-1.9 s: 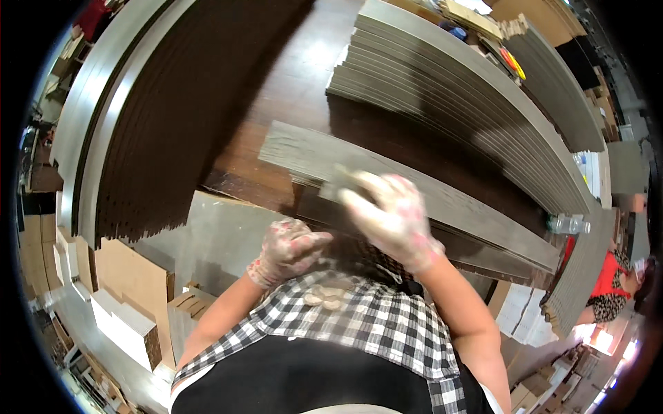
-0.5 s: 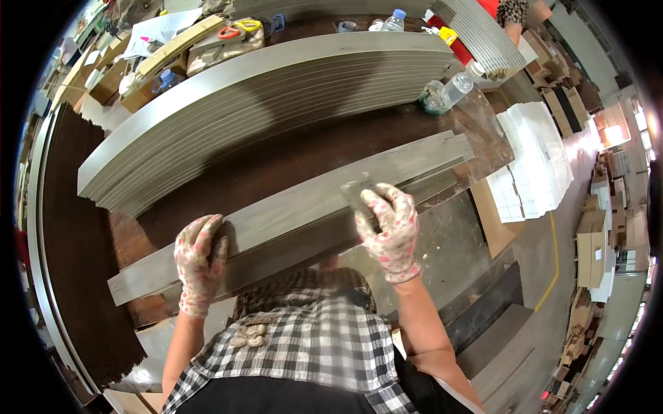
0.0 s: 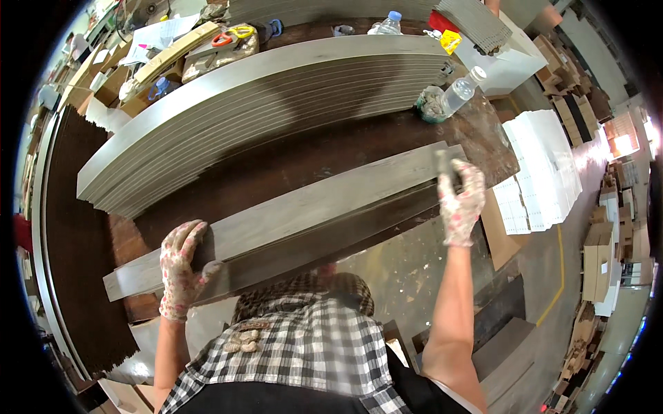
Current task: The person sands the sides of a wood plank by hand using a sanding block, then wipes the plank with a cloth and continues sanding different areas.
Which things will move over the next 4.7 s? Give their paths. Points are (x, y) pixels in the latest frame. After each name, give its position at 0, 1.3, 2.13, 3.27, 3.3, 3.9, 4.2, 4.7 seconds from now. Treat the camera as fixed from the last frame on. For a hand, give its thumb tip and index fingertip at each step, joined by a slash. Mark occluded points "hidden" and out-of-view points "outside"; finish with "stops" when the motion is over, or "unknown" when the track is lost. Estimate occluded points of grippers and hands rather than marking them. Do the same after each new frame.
dark gray sanding block: (446, 166) (296, 136) (210, 236) (139, 251) (150, 244) (203, 218) (225, 213) (312, 188)
long gray wood plank: (295, 210) (49, 244) (36, 214) stops
long gray wood plank: hidden (181, 254) (181, 254) (173, 260) (173, 261) (201, 249) (224, 242) (294, 217)
left hand: (218, 260)/(203, 223) (54, 238)/(46, 232) (162, 287)/(156, 278) (180, 289)/(172, 281) (179, 289)/(171, 282) (172, 284)/(167, 278) (219, 267)/(189, 224) (243, 262)/(231, 212)
right hand: (445, 177)/(455, 163) (303, 161)/(308, 127) (220, 239)/(206, 220) (146, 253)/(136, 242) (158, 248)/(149, 237) (201, 225)/(209, 214) (228, 222)/(231, 212) (311, 196)/(319, 187)

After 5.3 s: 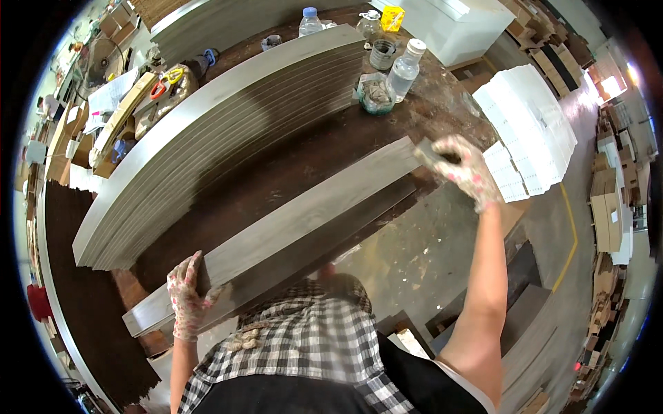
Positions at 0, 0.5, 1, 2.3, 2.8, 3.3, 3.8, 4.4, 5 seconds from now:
dark gray sanding block: (429, 155) (374, 199) (228, 279) (216, 291) (363, 206) (435, 157) (269, 262) (298, 214) (138, 306)
long gray wood plank: (285, 223) (265, 238) (210, 273) (188, 286) (236, 255) (273, 230) (265, 236) (227, 262) (184, 299)
left hand: (219, 288)/(197, 252) (219, 289)/(199, 251) (131, 306)/(130, 298) (126, 300)/(123, 290) (165, 283)/(160, 267) (180, 281)/(175, 266) (202, 293)/(186, 258) (218, 293)/(197, 253) (218, 329)/(218, 314)
right hand: (436, 168)/(437, 150) (370, 211)/(379, 190) (237, 292)/(224, 279) (222, 298)/(211, 285) (362, 214)/(371, 199) (431, 165)/(442, 150) (281, 281)/(276, 261) (308, 232)/(305, 209) (147, 308)/(137, 301)

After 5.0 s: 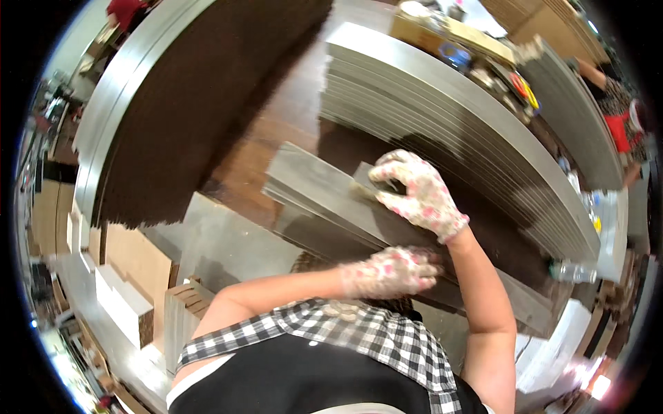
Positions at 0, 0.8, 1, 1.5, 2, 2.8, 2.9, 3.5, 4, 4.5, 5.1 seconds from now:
dark gray sanding block: (368, 181) (312, 157) (402, 202) (450, 230) (519, 283) (526, 286) (545, 297) (557, 298) (547, 323) (544, 322) (509, 301)
long gray wood plank: (399, 226) (398, 229) (399, 228) (407, 236) (449, 264) (482, 278) (479, 277) (486, 275) (486, 269) (489, 269) (457, 256)
left hand: (414, 285)/(434, 278) (431, 296)/(437, 292) (423, 300)/(438, 289) (417, 294)/(430, 288) (421, 289)/(431, 281) (433, 277)/(473, 249) (431, 275)/(471, 248) (441, 274)/(469, 242) (442, 270)/(470, 240) (441, 267)/(473, 240) (371, 179)/(383, 161)
right hand: (381, 198)/(379, 178) (330, 175)/(325, 148) (406, 219)/(406, 192) (449, 248)/(455, 224) (513, 290)/(521, 277) (525, 299)/(531, 287) (541, 306)/(547, 296) (556, 306)/(559, 300) (538, 325)/(548, 325) (537, 322)/(545, 323) (494, 301)/(514, 299)

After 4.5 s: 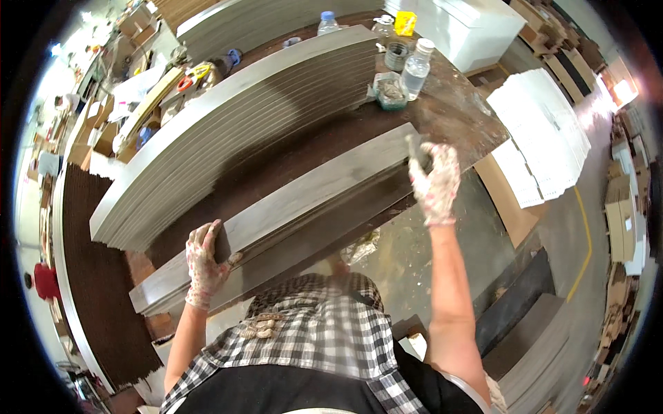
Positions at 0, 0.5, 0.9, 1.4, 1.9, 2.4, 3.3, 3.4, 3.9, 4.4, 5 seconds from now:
dark gray sanding block: (417, 152) (307, 207) (224, 254) (146, 303) (158, 287) (203, 255) (401, 163) (329, 179) (342, 133) (424, 103) (272, 122)
long gray wood plank: (285, 204) (222, 242) (172, 269) (129, 304) (109, 311) (154, 274) (295, 193) (280, 206) (253, 216) (184, 242) (57, 312)
left hand: (237, 254)/(218, 220) (155, 263)/(147, 251) (146, 279)/(147, 270) (136, 281)/(144, 268) (113, 275)/(109, 261) (173, 253)/(158, 232) (211, 262)/(202, 226) (218, 259)/(207, 223) (228, 262)/(212, 225) (213, 265)/(186, 227) (77, 294)/(63, 297)
right hand: (410, 162)/(419, 151) (301, 223)/(303, 202) (231, 263)/(215, 250) (159, 307)/(149, 307) (172, 296)/(157, 286) (219, 263)/(210, 246) (391, 174)/(406, 163) (323, 194)/(338, 175) (333, 136)/(354, 121) (420, 109)/(438, 95) (276, 132)/(282, 105)

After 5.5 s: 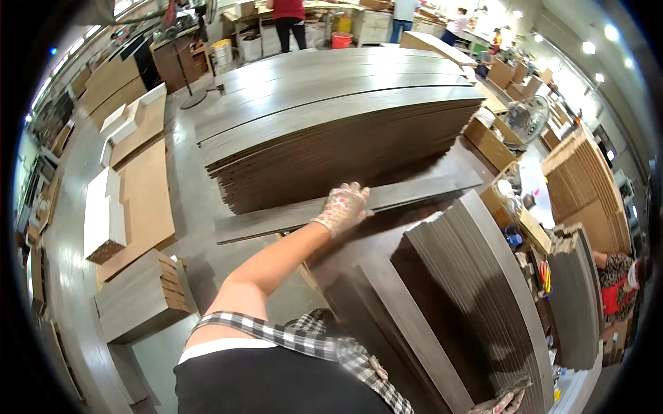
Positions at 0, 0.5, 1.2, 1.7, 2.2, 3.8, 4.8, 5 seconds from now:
dark gray sanding block: (515, 389) (513, 374) (500, 375) (463, 352) (455, 342) (446, 334) (469, 384) (487, 412)
long gray wood plank: (416, 326) (416, 326) (416, 326) (410, 332) (416, 332) (411, 330) (445, 381) (446, 388)
left hand: (368, 215)/(365, 189) (373, 215)/(369, 193) (371, 196)/(369, 182) (371, 251)/(383, 251) (338, 263)/(344, 257) (380, 335)/(392, 334) (426, 376)/(460, 357) (417, 374)/(452, 355)
right hand: (514, 391)/(523, 386) (513, 383)/(522, 373) (498, 385)/(512, 374) (457, 365)/(472, 354) (447, 354)/(464, 343) (443, 343)/(452, 333) (467, 387)/(471, 387) (486, 410)/outside

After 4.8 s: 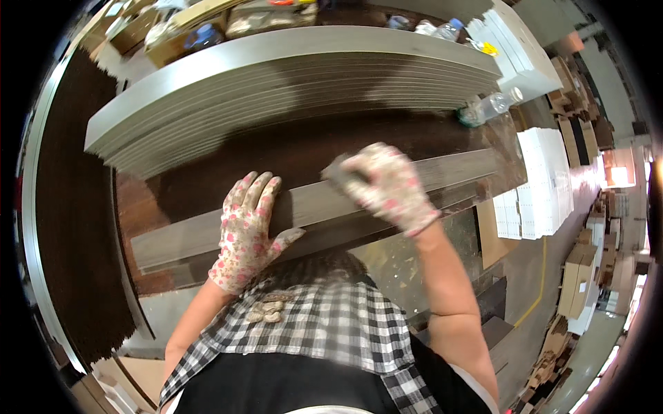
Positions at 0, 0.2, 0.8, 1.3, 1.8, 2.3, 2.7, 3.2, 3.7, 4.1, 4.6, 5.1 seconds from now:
dark gray sanding block: (340, 173) (425, 153) (497, 146) (500, 174) (476, 177) (281, 232) (158, 257) (206, 257) (269, 232) (301, 217) (433, 180) (495, 171)
long gray wood plank: (316, 203) (341, 195) (363, 186) (364, 179) (357, 184) (289, 205) (240, 215) (232, 217) (243, 220) (261, 213) (334, 192) (350, 187)
left hand: (291, 228)/(277, 179) (289, 232)/(279, 182) (274, 231)/(260, 182) (263, 228)/(256, 181) (275, 227)/(270, 178) (158, 227)/(157, 213) (149, 225)/(153, 218) (155, 225)/(159, 228) (144, 226)/(147, 221) (198, 225)/(193, 201) (293, 232)/(285, 181) (273, 234)/(256, 188)
right hand: (341, 179)/(348, 171) (420, 155)/(431, 154) (494, 142)/(498, 141) (499, 182)/(508, 172) (470, 184)/(484, 174) (288, 249)/(282, 227) (172, 267)/(153, 261) (224, 267)/(200, 264) (275, 246)/(265, 231) (307, 226)/(304, 209) (427, 190)/(441, 176) (491, 178)/(503, 169)

